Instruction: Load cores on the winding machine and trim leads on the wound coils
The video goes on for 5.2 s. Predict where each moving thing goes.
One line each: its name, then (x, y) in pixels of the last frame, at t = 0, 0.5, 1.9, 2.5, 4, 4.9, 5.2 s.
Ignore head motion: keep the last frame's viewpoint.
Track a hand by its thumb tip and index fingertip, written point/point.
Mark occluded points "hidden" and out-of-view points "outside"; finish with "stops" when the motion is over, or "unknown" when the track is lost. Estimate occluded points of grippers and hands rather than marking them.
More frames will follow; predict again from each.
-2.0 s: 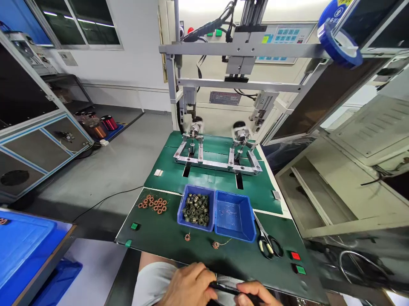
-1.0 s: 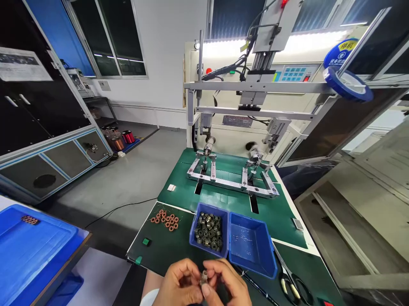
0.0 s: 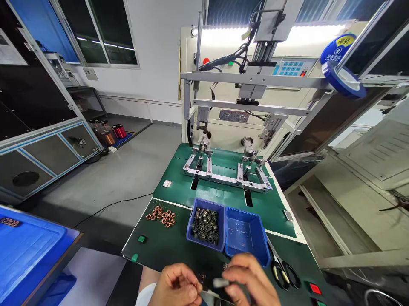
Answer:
black and cream handled scissors: (279, 265) (279, 265) (279, 265) (279, 265) (279, 265) (280, 260) (316, 284)
copper wound ring coil: (200, 287) (183, 265) (205, 286) (218, 295) hidden (257, 266) (260, 258)
small pale cylindrical core holder: (206, 257) (208, 236) stops
left hand: (195, 287)/(194, 284) (180, 260)/(184, 262) (198, 274)/(205, 272) (214, 290)/(216, 291) (236, 303)/outside (254, 256)/(248, 263) (260, 244)/(253, 252)

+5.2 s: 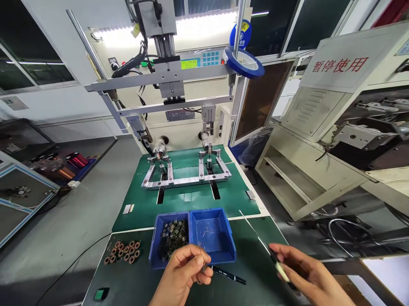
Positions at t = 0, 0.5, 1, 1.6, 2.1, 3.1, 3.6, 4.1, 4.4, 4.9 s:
black and cream handled scissors: (273, 258) (238, 262) (241, 262) (237, 279) (256, 249) stops
copper wound ring coil: (201, 274) hidden hidden hidden hidden (165, 286) stops
copper wound ring coil: hidden (200, 280) (200, 280) (200, 280) (200, 280) outside outside (151, 303) outside outside
small pale cylindrical core holder: hidden hidden hidden hidden hidden outside outside (184, 260) stops
left hand: (205, 253)/(206, 261) (215, 244)/(212, 252) (218, 244)/(214, 253) (217, 262)/(210, 270) (171, 290)/(177, 291) outside unknown
right hand: (275, 260)/(265, 248) (252, 272)/(234, 259) (246, 269)/(236, 259) (243, 291)/(237, 283) (256, 262)/(253, 258) outside outside (187, 265)/(180, 261) (178, 304)/(171, 296) outside/(174, 304)

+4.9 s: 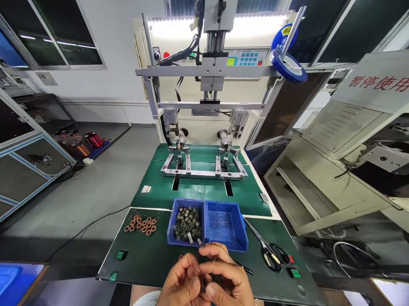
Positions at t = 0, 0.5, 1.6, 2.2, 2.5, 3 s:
black and cream handled scissors: (268, 247) (268, 247) (269, 245) (280, 253) (264, 256) (253, 252)
copper wound ring coil: (203, 284) (208, 296) (219, 267) hidden hidden hidden
left hand: (199, 277)/(198, 274) (207, 288)/(217, 279) (220, 256)/(218, 264) (223, 233)/(222, 243) (230, 233)/(228, 242) (237, 232)/(230, 239)
right hand: (210, 289)/(201, 269) (213, 289)/(207, 291) (272, 246)/(267, 243) (285, 261)/(275, 247) (275, 272)/(257, 251) (264, 263)/(247, 249)

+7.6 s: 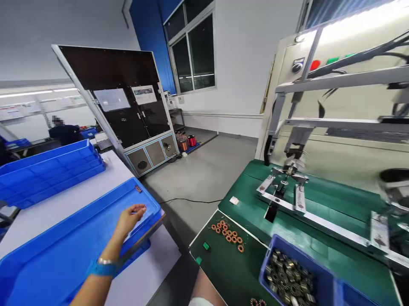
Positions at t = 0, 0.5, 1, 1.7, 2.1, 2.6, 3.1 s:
copper wound ring coil: (138, 210) (135, 191) (139, 192) (146, 194) stops
copper wound ring coil: hidden hidden hidden (251, 284) outside outside outside
left hand: (150, 205)/(147, 207) (142, 191)/(139, 192) (155, 184)/(149, 188) (250, 270)/(260, 282) outside outside outside

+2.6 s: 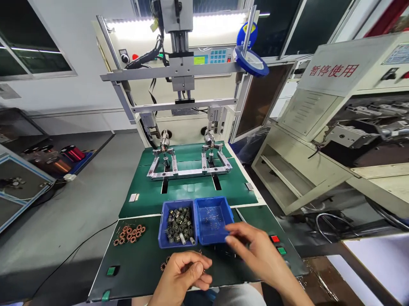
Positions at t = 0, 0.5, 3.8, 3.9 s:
black and cream handled scissors: (247, 224) (256, 239) (245, 234) (245, 234)
copper wound ring coil: (188, 265) (206, 259) (157, 274) (165, 279)
left hand: (203, 260)/(208, 265) (206, 247)/(209, 254) (155, 283)/(152, 256) (161, 284)/(162, 255)
right hand: (229, 238)/(224, 234) (264, 248)/(257, 239) (170, 274)/(165, 264) (170, 272)/(165, 258)

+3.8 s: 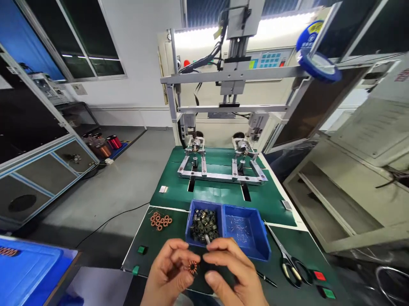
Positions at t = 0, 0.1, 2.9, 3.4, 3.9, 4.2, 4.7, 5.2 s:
copper wound ring coil: (193, 267) (203, 275) hidden hidden hidden hidden hidden hidden
copper wound ring coil: hidden hidden (151, 223) (151, 253) (205, 292) (215, 286) hidden hidden
left hand: (193, 275)/(186, 248) (201, 279)/(197, 251) (150, 230)/(152, 224) (149, 254)/(150, 247) unknown

